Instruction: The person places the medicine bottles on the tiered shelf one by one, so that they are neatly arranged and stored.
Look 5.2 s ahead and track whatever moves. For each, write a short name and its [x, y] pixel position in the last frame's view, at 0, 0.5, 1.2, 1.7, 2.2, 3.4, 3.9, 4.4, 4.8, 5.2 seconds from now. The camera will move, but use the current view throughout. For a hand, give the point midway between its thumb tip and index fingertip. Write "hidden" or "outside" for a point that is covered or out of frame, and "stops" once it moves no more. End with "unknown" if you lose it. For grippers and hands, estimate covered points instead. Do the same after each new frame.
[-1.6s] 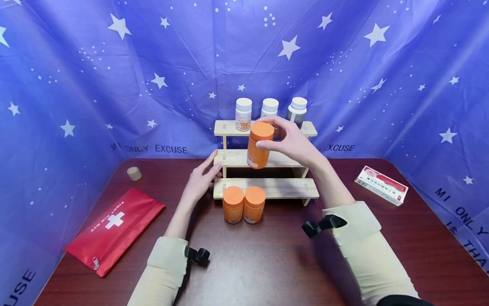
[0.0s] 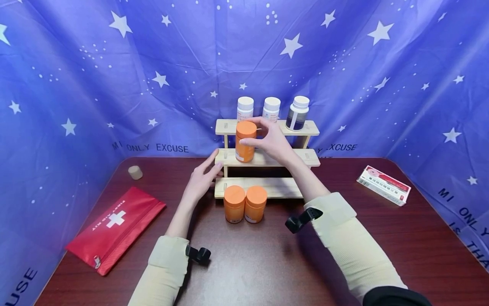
right hand: [245, 131] [245, 131] [246, 131] [246, 130] [249, 132] [267, 173] [259, 191] [257, 200] stops

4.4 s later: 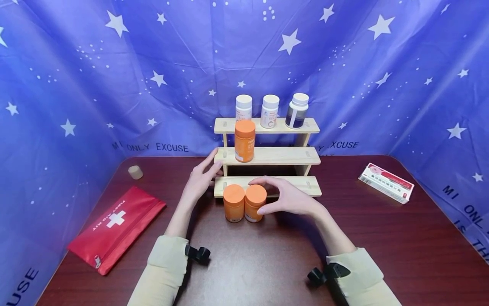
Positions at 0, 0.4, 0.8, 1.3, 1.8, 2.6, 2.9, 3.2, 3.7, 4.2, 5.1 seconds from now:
orange medicine bottle: [255, 203] [255, 204] [255, 204] [258, 203] [264, 196] [280, 178] [284, 173] [285, 156] [278, 143] [272, 141] [271, 139]
right hand: [256, 199] [255, 200] [255, 200] [258, 198] [265, 190] [284, 168] [288, 160] [289, 143] [281, 130] [275, 129] [273, 129]

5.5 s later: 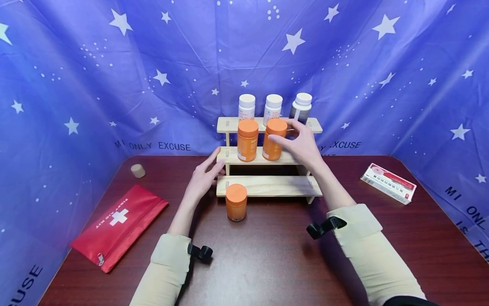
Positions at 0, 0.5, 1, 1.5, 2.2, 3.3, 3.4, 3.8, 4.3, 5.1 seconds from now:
orange medicine bottle: [236, 202] [236, 202] [236, 202] [236, 202] [236, 202] [236, 202] [236, 202] [237, 205] [237, 206] [267, 184]
right hand: [276, 128] [276, 128] [277, 129] [288, 134] [288, 157] [243, 191] [242, 193] [238, 199] [238, 199] [271, 173]

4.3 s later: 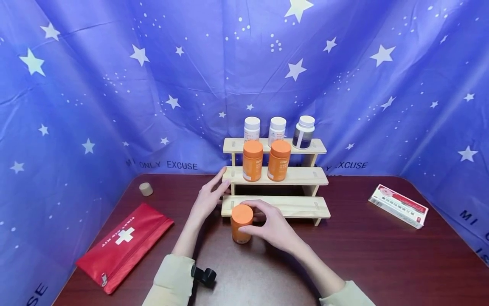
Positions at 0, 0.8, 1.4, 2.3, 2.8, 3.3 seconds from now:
orange medicine bottle: [242, 224] [272, 202] [302, 183] [309, 160] stops
right hand: [242, 217] [276, 190] [305, 172] [314, 147] [310, 149] [310, 149]

